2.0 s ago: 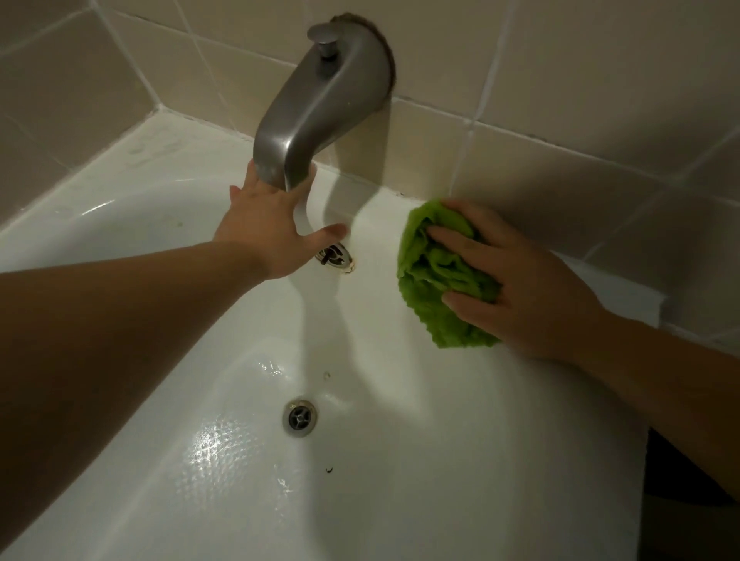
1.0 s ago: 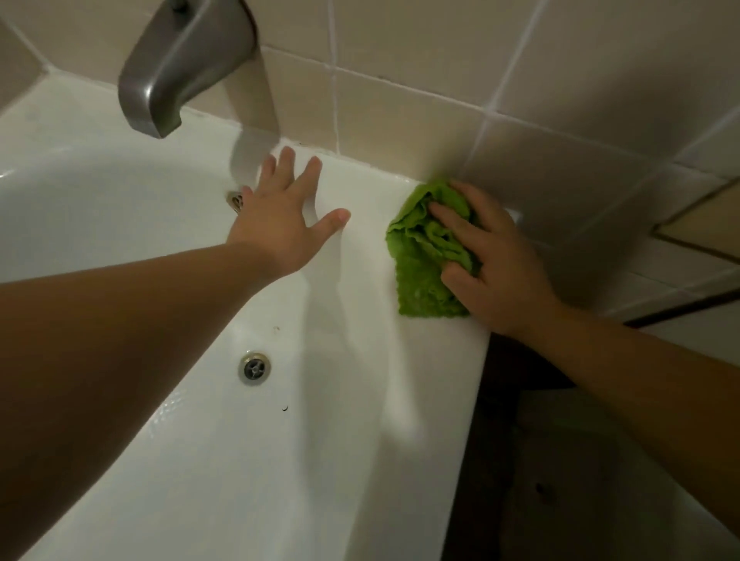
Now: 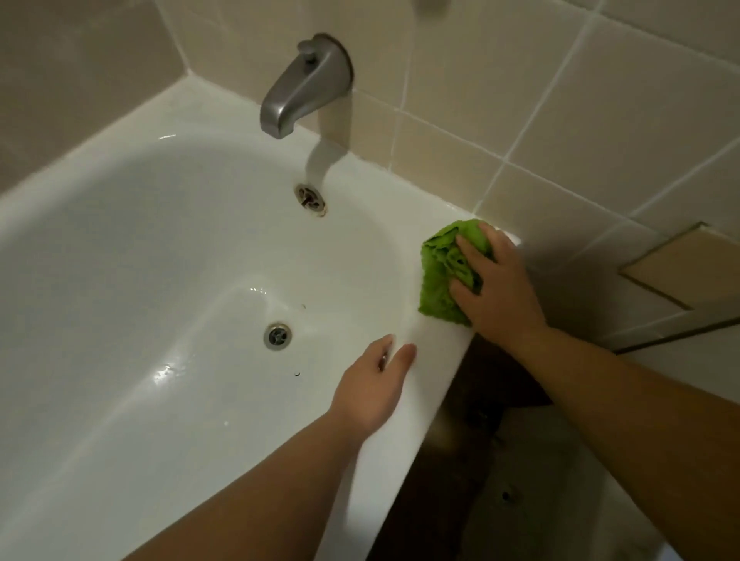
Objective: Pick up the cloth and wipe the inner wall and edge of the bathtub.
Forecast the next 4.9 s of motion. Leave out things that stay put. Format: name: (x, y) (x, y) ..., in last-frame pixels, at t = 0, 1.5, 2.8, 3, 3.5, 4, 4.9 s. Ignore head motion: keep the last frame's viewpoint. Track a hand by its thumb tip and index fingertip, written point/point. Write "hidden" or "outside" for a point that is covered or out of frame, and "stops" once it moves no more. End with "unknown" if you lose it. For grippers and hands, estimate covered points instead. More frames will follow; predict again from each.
green cleaning cloth: (451, 268) (441, 270) (433, 273) (429, 270) (386, 306) (372, 373) (360, 377)
left hand: (411, 343)/(396, 335) (434, 354)/(405, 342) (438, 374)/(410, 355) (441, 379)/(398, 351) (406, 385)/(377, 367) (356, 412)/(345, 412) (338, 440)/(327, 440)
right hand: (449, 278)/(460, 239) (443, 280)/(455, 242) (415, 285)/(441, 243) (419, 286)/(428, 248) (391, 321)/(382, 307) (351, 383)/(358, 372) (350, 384)/(355, 367)

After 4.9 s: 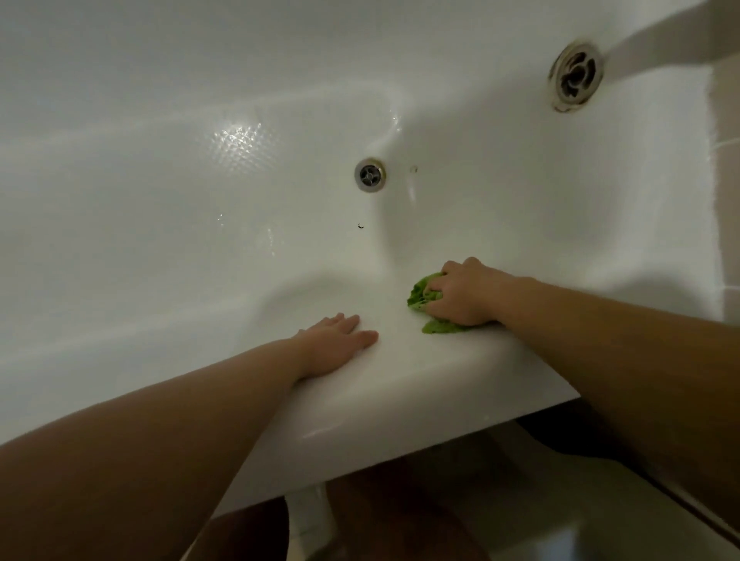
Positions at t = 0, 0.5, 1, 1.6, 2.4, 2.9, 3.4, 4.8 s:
green cleaning cloth: (431, 302) (416, 293) (393, 293) (371, 307) (358, 285) (349, 310) (329, 338) (247, 350)
left hand: (372, 333)/(356, 314) (359, 327)/(345, 308) (353, 323)/(340, 306) (339, 315)/(328, 298) (310, 326)/(300, 310) (287, 346)/(283, 335) (269, 373)/(260, 354) (205, 365)/(208, 345)
right hand: (423, 305)/(429, 285) (405, 296)/(413, 281) (381, 295)/(393, 287) (370, 308)/(366, 297) (351, 293)/(351, 277) (338, 316)/(345, 301) (312, 343)/(320, 330) (235, 356)/(245, 337)

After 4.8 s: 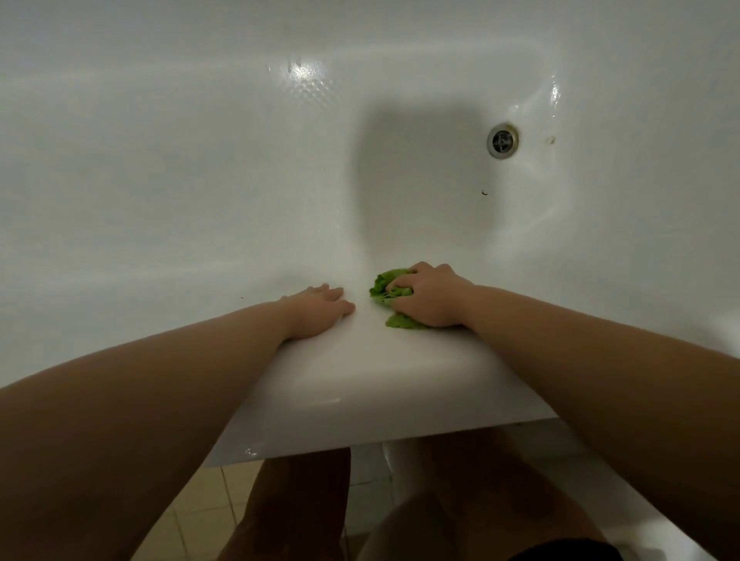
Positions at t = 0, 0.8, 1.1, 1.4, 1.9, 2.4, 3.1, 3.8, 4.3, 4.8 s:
green cleaning cloth: (394, 295) (397, 264) (396, 277) (357, 268) (331, 273) (330, 295) (327, 333) (285, 322) (275, 323) (258, 309)
left hand: (351, 304)/(342, 287) (342, 294)/(330, 273) (335, 292)/(327, 273) (311, 292)/(304, 279) (285, 304)/(275, 288) (288, 316)/(275, 301) (241, 338)/(226, 344) (210, 338)/(194, 326) (199, 336)/(198, 342) (179, 327)/(187, 325)
right hand: (389, 297)/(386, 283) (384, 268)/(394, 256) (394, 287)/(390, 276) (349, 275)/(355, 264) (318, 273)/(327, 265) (321, 299)/(326, 289) (319, 345)/(320, 328) (267, 328)/(283, 310) (262, 330)/(278, 311) (244, 328)/(266, 315)

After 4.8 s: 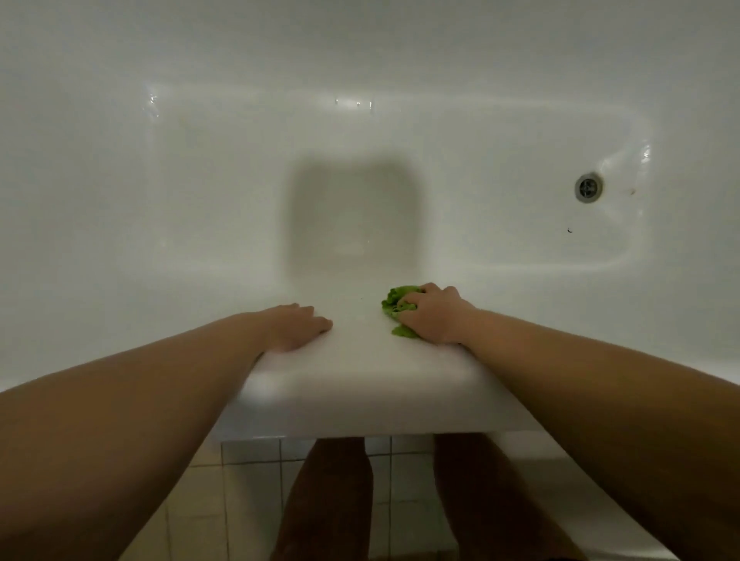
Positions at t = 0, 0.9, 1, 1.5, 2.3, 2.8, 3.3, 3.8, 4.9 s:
green cleaning cloth: (402, 308) (389, 294) (397, 283) (392, 292) (346, 279) (341, 286) (341, 310) (348, 324) (261, 314)
left hand: (318, 318)/(312, 319) (314, 304)/(308, 287) (315, 303)/(308, 287) (313, 306)/(302, 291) (305, 307)/(299, 293) (269, 311)/(264, 298) (264, 316)/(262, 311) (236, 325)/(243, 320) (177, 323)/(194, 315)
right hand: (396, 323)/(402, 315) (382, 300)/(387, 291) (382, 290)/(394, 277) (386, 298)/(387, 290) (340, 287)/(343, 279) (337, 287)/(340, 281) (336, 315)/(333, 309) (341, 330)/(341, 318) (244, 320)/(262, 305)

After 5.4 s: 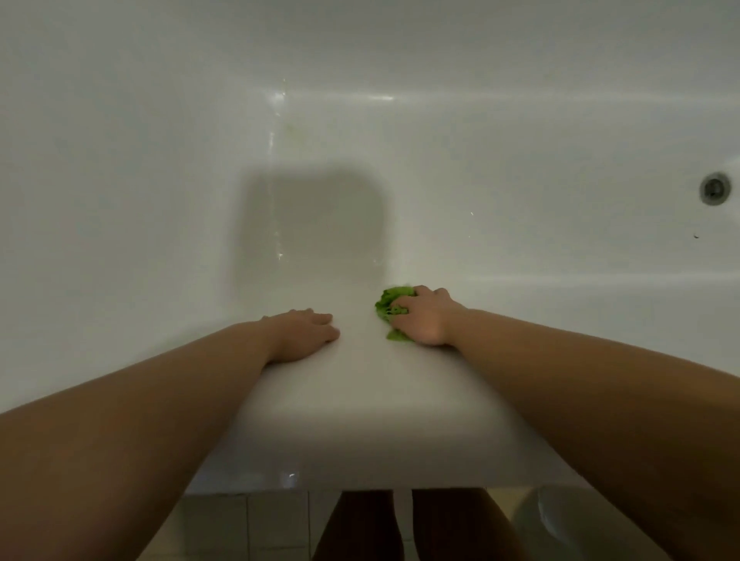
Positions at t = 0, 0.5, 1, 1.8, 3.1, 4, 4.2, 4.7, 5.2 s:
green cleaning cloth: (395, 309) (412, 294) (403, 281) (306, 311) (307, 336) (199, 353) (231, 324) (267, 300) (293, 271)
left hand: (334, 329)/(329, 312) (336, 319)/(316, 299) (323, 317)/(312, 296) (267, 325)/(262, 309) (195, 342)/(208, 333) (140, 313)/(162, 301) (151, 310)/(169, 300) (180, 297)/(194, 287) (198, 287)/(212, 276)
right hand: (388, 318)/(395, 312) (407, 304)/(415, 294) (397, 293)/(403, 274) (302, 315)/(305, 306) (293, 346)/(305, 332) (185, 374)/(205, 350) (214, 337)/(226, 317) (256, 304)/(266, 288) (276, 288)/(284, 258)

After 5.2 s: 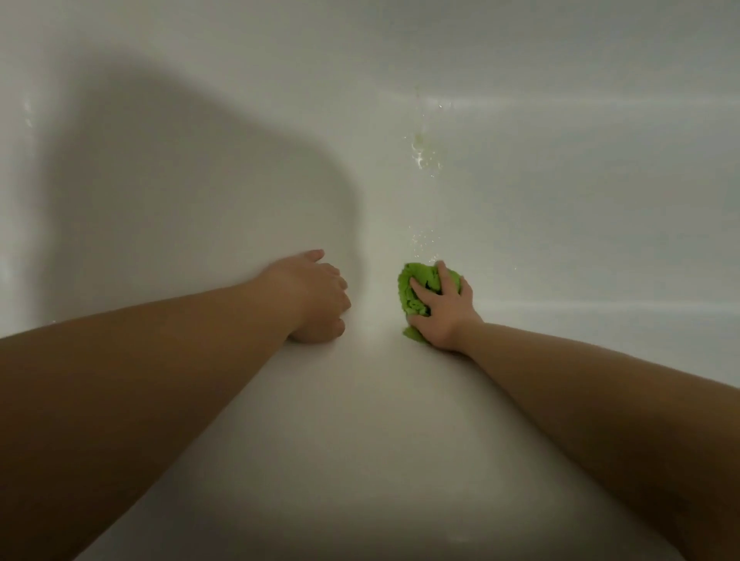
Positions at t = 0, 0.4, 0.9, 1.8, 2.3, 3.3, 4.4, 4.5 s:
green cleaning cloth: (424, 295) (412, 335) (391, 383) (226, 402) (207, 343) (200, 232) (351, 238) (346, 217)
left hand: (345, 315)/(345, 301) (334, 329)/(331, 310) (278, 352)/(277, 323) (99, 230)/(141, 197) (62, 195)/(101, 116) (32, 85)/outside (65, 61)/outside (65, 59)/outside
right hand: (408, 314)/(410, 280) (417, 352)/(406, 328) (392, 404)/(374, 375) (215, 428)/(220, 352) (176, 364)/(209, 294) (171, 240)/(206, 193) (337, 234)/(357, 231) (335, 217)/(353, 211)

